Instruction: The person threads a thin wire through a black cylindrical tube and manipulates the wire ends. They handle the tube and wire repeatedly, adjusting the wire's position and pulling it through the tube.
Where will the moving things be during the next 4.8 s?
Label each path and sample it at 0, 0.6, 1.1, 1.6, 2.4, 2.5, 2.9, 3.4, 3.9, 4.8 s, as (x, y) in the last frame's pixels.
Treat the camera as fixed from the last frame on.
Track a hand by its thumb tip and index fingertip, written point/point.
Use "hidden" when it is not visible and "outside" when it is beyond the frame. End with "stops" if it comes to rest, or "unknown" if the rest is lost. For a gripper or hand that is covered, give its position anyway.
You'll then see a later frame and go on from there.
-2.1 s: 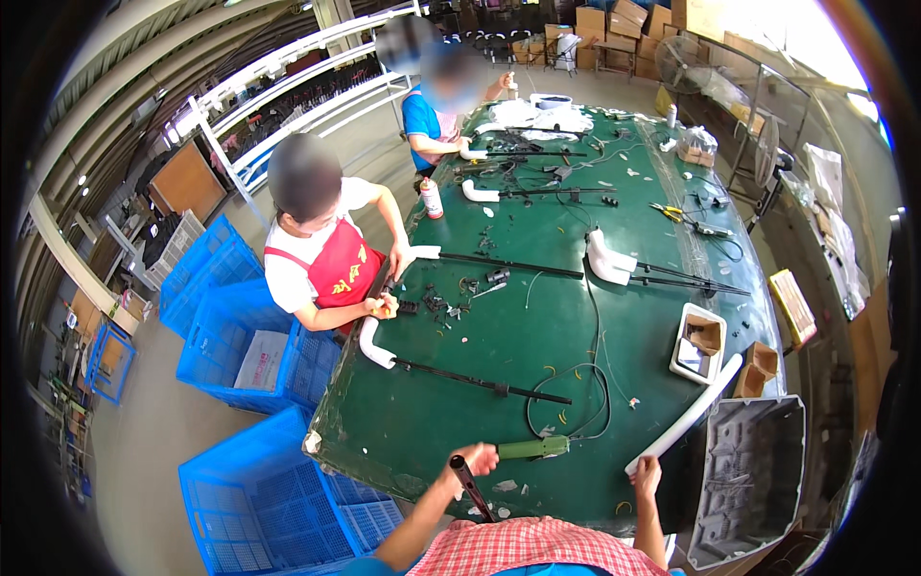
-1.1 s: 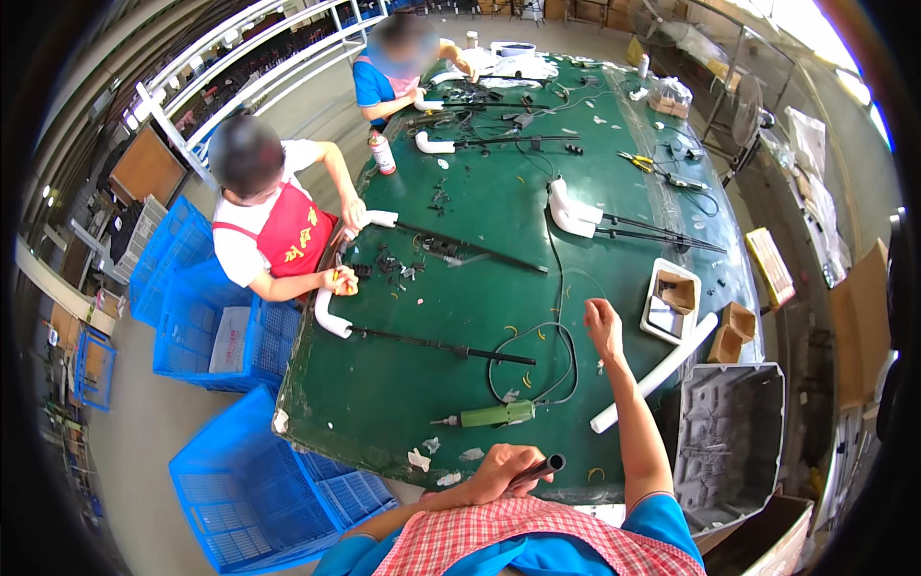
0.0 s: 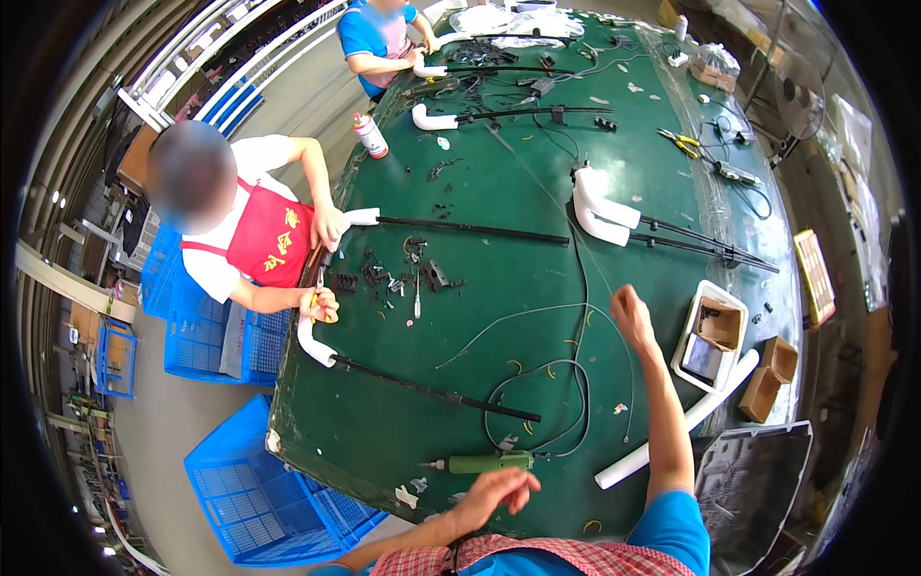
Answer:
black cylindrical tube: (450, 559) (463, 558) hidden hidden (395, 557) (402, 553) (373, 556) (384, 560) (396, 564) (398, 540)
thin wire with spring end: (571, 228) (551, 345) (542, 320) (543, 317) (549, 338) (564, 335) (504, 448) (492, 439) (523, 478) (723, 452)
left hand: (520, 473)/(538, 484) (552, 378)/(559, 378) (541, 401)/(549, 400) (534, 407)/(525, 390) (520, 411)/(536, 423) (519, 407)/(536, 417) (407, 332)/(423, 325) (413, 404)/(429, 400) (493, 447)/(515, 441) (489, 451)/(505, 440)
right hand: (616, 304)/(618, 306) (557, 492)/(558, 495) (559, 217)/(565, 203) (562, 239)/(559, 230) (566, 413)/(560, 411) (553, 435)/(530, 435) (578, 527)/(565, 528) (589, 502)/(572, 500) (549, 472)/(542, 460) (691, 494)/(684, 471)

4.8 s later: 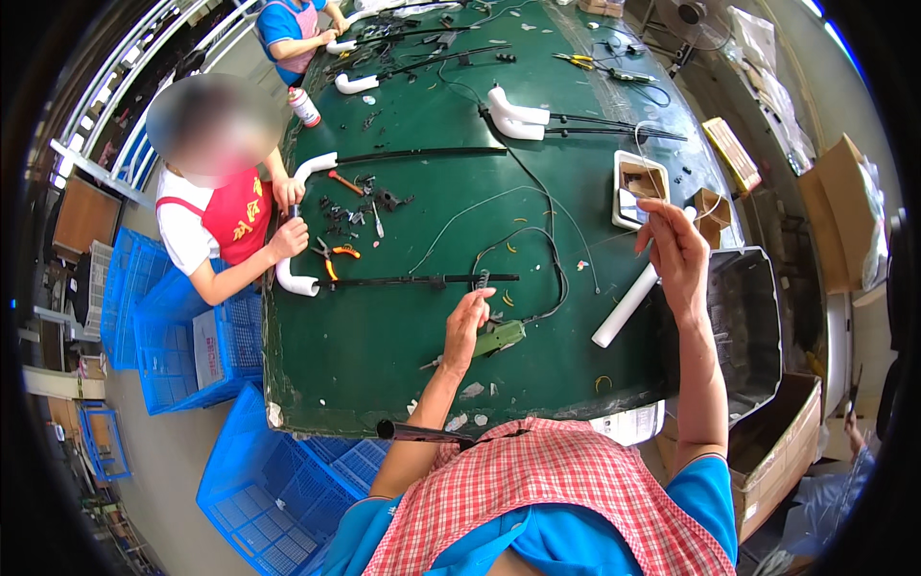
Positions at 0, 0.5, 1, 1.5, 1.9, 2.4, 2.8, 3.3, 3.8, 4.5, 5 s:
black cylindrical tube: (432, 435) (433, 433) (428, 433) (426, 433) (424, 433) (420, 431) (415, 429) (416, 428) (416, 430) (413, 433) (409, 434)
thin wire with spring end: (663, 193) (590, 180) (555, 173) (557, 172) (547, 173) (615, 162) (589, 161) (603, 157) (557, 177) (563, 163) (534, 139)
left hand: (483, 303)/(492, 292) (483, 306)/(488, 296) (488, 311)/(493, 296) (490, 310)/(495, 297) (491, 311)/(496, 296) (495, 309)/(501, 295) (497, 304)/(502, 292) (501, 295)/(505, 281) (517, 293)/(522, 275) (531, 283)/(539, 265) (530, 280)/(538, 261)
right hand: (656, 219)/(639, 205) (605, 226)/(586, 214) (590, 231)/(572, 217) (593, 229)/(573, 215) (591, 230)/(572, 215) (566, 239)/(547, 224) (557, 239)/(543, 226) (570, 231)/(555, 217) (545, 273)/(539, 253) (552, 237)/(533, 205) (542, 234)/(522, 204)

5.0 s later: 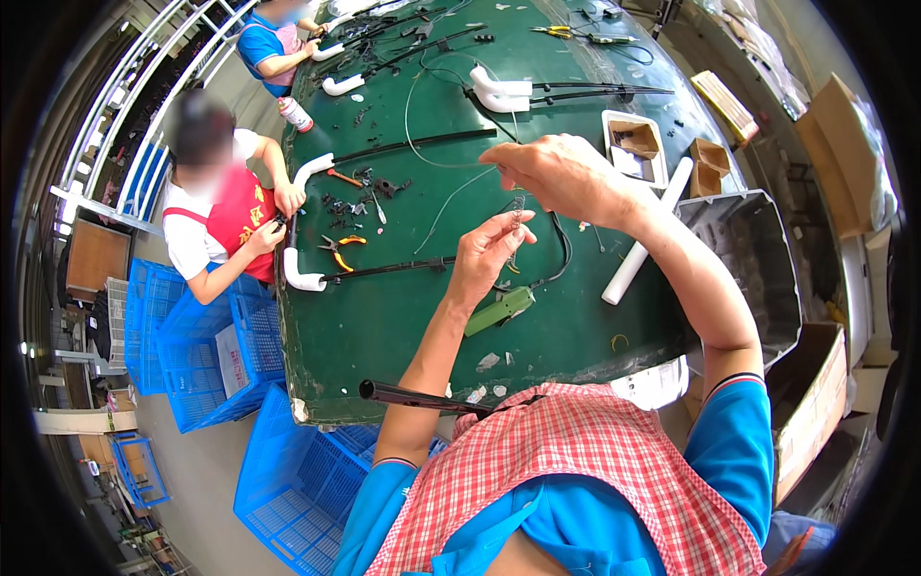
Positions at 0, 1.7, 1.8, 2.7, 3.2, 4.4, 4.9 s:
thin wire with spring end: (502, 98) (419, 90) (419, 90) (516, 66) (546, 106) (458, 136) (536, 179)
left hand: (521, 234)/(528, 216) (499, 222)/(509, 204) (497, 222)/(508, 205) (502, 223)/(517, 207) (498, 221)/(514, 205) (490, 229)/(506, 214) (466, 231)/(488, 221)
right hand: (521, 184)/(498, 158) (491, 155)/(470, 134) (492, 153)/(471, 132) (486, 146)/(473, 122) (489, 142)/(479, 127) (499, 128)/(488, 117) (546, 211)/(518, 235)

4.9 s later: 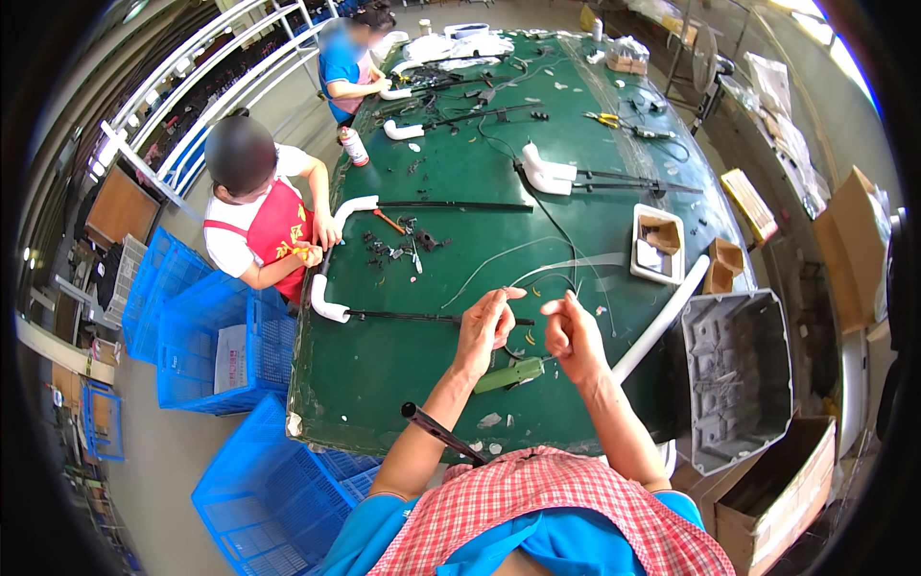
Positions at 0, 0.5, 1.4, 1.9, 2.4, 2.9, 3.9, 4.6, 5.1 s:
thin wire with spring end: (568, 264) (557, 221) (601, 237) (567, 208) (563, 186) (578, 213) (600, 197) (558, 168) (540, 183)
left hand: (502, 298)/(521, 293) (515, 314)/(532, 321) (524, 296)/(543, 295) (524, 297)/(542, 294) (519, 296)/(538, 287) (514, 293)/(542, 291) (515, 304)/(525, 316) (521, 307)/(537, 289) (519, 304)/(536, 284)
right hand: (571, 293)/(545, 310) (565, 265)/(548, 279) (528, 247)/(543, 251) (525, 261)/(542, 262) (533, 268)/(539, 270) (545, 259)/(544, 274) (559, 220)/(539, 234) (541, 199)/(538, 222) (529, 227)/(528, 250)

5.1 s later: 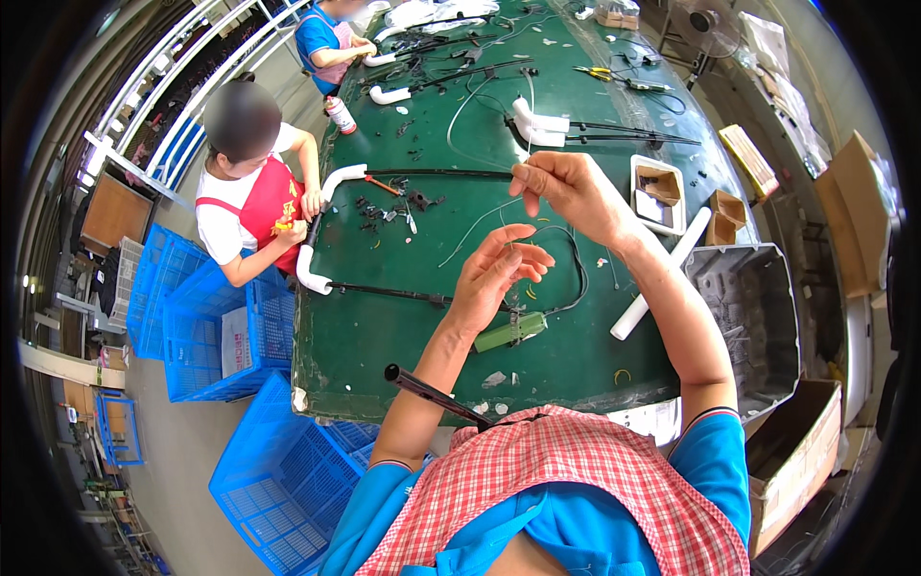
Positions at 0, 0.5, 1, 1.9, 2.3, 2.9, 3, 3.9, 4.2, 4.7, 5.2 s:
thin wire with spring end: (530, 122) (601, 83) (605, 95) (608, 127) (595, 119) (589, 98) (590, 95) (544, 107) (545, 101) (518, 100) (506, 94)
left hand: (515, 249)/(532, 229) (521, 276)/(538, 273) (519, 261)/(510, 237) (509, 269)/(512, 273) (508, 281)/(507, 291) (512, 281)/(521, 270) (513, 282)/(522, 271) (518, 271)/(528, 261) (519, 269)/(529, 257) (520, 262)/(527, 253) (525, 250)/(533, 243)
right hand: (520, 167)/(521, 192) (584, 96)/(570, 126) (583, 114)/(572, 142) (587, 149)/(575, 175) (574, 145)/(568, 174) (571, 118)/(562, 150) (569, 117)/(560, 151) (525, 150)/(527, 182) (530, 147)/(530, 176) (516, 149)/(525, 163) (514, 140)/(536, 150)

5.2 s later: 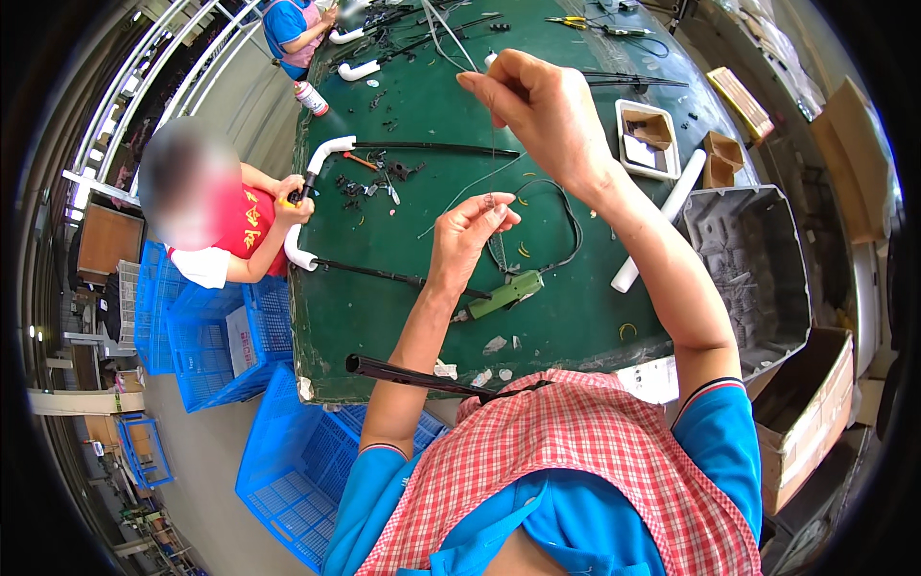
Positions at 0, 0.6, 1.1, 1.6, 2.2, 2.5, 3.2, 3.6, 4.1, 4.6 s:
black cylindrical tube: (413, 377) (414, 376) (415, 376) (423, 376) (434, 379) (425, 377) (438, 381) (431, 386) (425, 384) (424, 381)
thin wire with spring end: (455, 43) (443, 49) (531, 6) (563, 48) (574, 181) (551, 187) (559, 99) (557, 88) (521, 85) (503, 83)
left hand: (502, 206)/(511, 199) (504, 205)/(511, 196) (502, 208)/(513, 206) (498, 213)/(502, 199) (512, 284)/(516, 286) (498, 286)/(504, 296) (477, 314)/(496, 319) (457, 288)/(464, 282) (481, 269)/(478, 254) (485, 268)/(482, 249)
right hand: (464, 87)/(494, 96) (458, 94)/(483, 101) (520, 33)/(523, 55) (545, 72)/(545, 95) (592, 126)/(586, 152) (571, 141)/(565, 163) (534, 125)/(533, 146) (532, 113)/(534, 137) (479, 129)/(490, 152) (464, 134)/(476, 152)

